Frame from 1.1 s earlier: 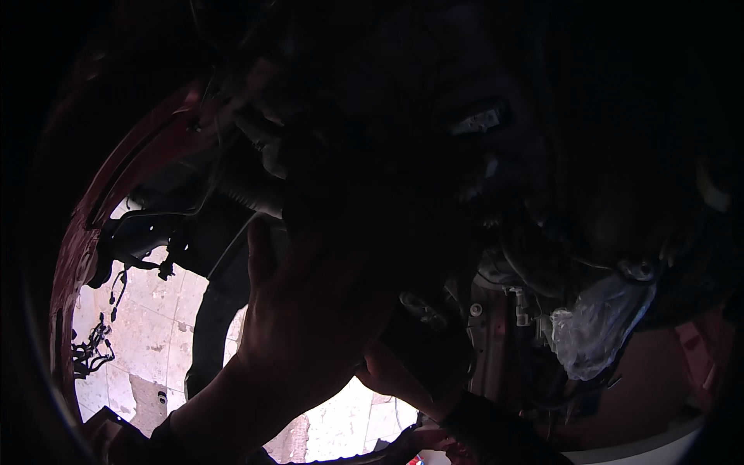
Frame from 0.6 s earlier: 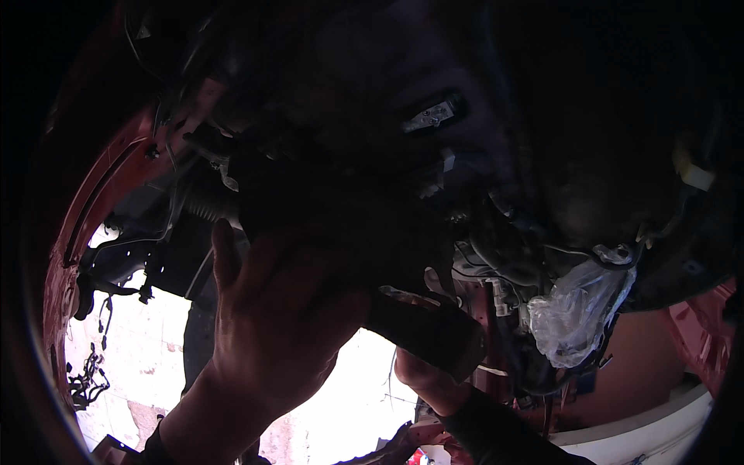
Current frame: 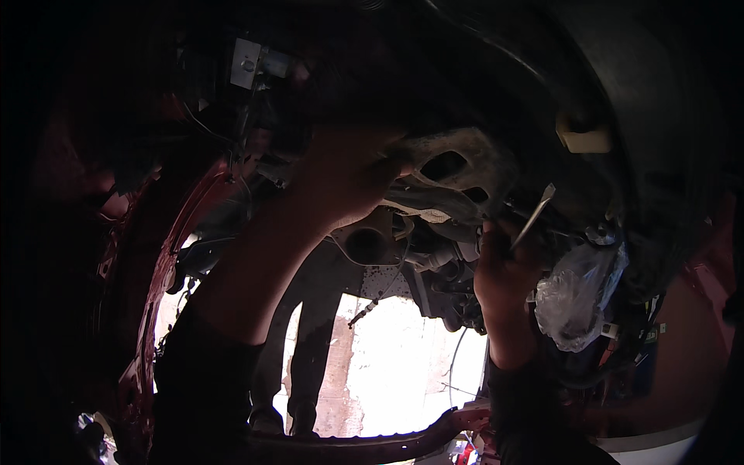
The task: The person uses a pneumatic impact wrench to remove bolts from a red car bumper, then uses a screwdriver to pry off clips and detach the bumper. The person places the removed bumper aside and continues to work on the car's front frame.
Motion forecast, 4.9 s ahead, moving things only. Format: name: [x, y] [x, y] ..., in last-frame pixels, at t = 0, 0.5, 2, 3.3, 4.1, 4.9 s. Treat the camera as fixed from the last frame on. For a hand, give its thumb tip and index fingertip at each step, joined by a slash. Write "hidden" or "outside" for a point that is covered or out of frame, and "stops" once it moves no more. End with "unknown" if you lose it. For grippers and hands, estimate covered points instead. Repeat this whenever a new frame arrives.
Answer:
metal heat shield: [424, 160] [410, 159] [367, 278] [379, 237] [382, 253] [386, 246]
flathead screwdriver: [527, 224] [542, 215] hidden [459, 310] [407, 453] [403, 456]
left hand: [407, 167]/[398, 160] [405, 189]/[386, 159] [291, 218]/[296, 208] [277, 174]/[270, 149] [356, 164]/[334, 154] [355, 156]/[337, 143]
right hand: [490, 225]/[494, 222] [493, 229]/[501, 223] [444, 337]/[445, 333] [467, 303]/[478, 298] [411, 447]/[413, 443] [409, 463]/[409, 460]

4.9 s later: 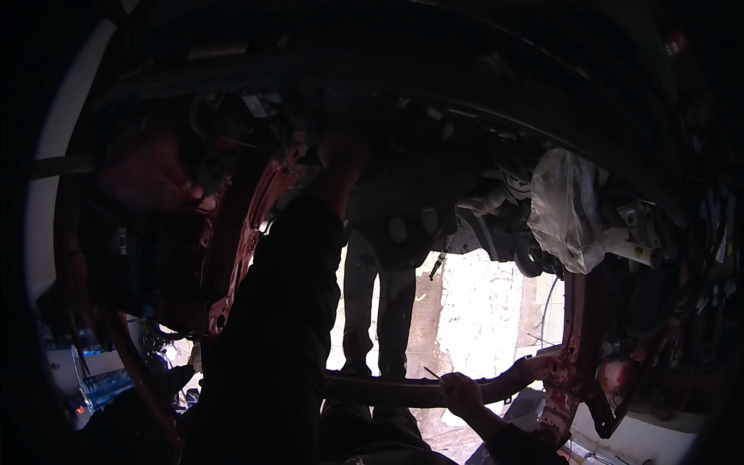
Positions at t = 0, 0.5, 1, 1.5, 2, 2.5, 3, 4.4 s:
metal heat shield: [407, 195] [398, 200] [386, 191] [384, 184] [388, 206] hidden hidden hidden
flathead screwdriver: [438, 377] [447, 342] [440, 346] [432, 351] [423, 356] outside outside outside
left hand: [360, 140]/[349, 135] [343, 144]/[324, 133] [331, 151]/[320, 145] [332, 151]/[321, 149] [350, 305]/[338, 289] [420, 434]/[423, 422] [543, 461]/[545, 453] outside
right hand: [442, 384]/[444, 382] [435, 372]/[441, 362] [366, 211]/[367, 214] [361, 205]/[360, 208] [422, 399]/[428, 381] outside outside outside

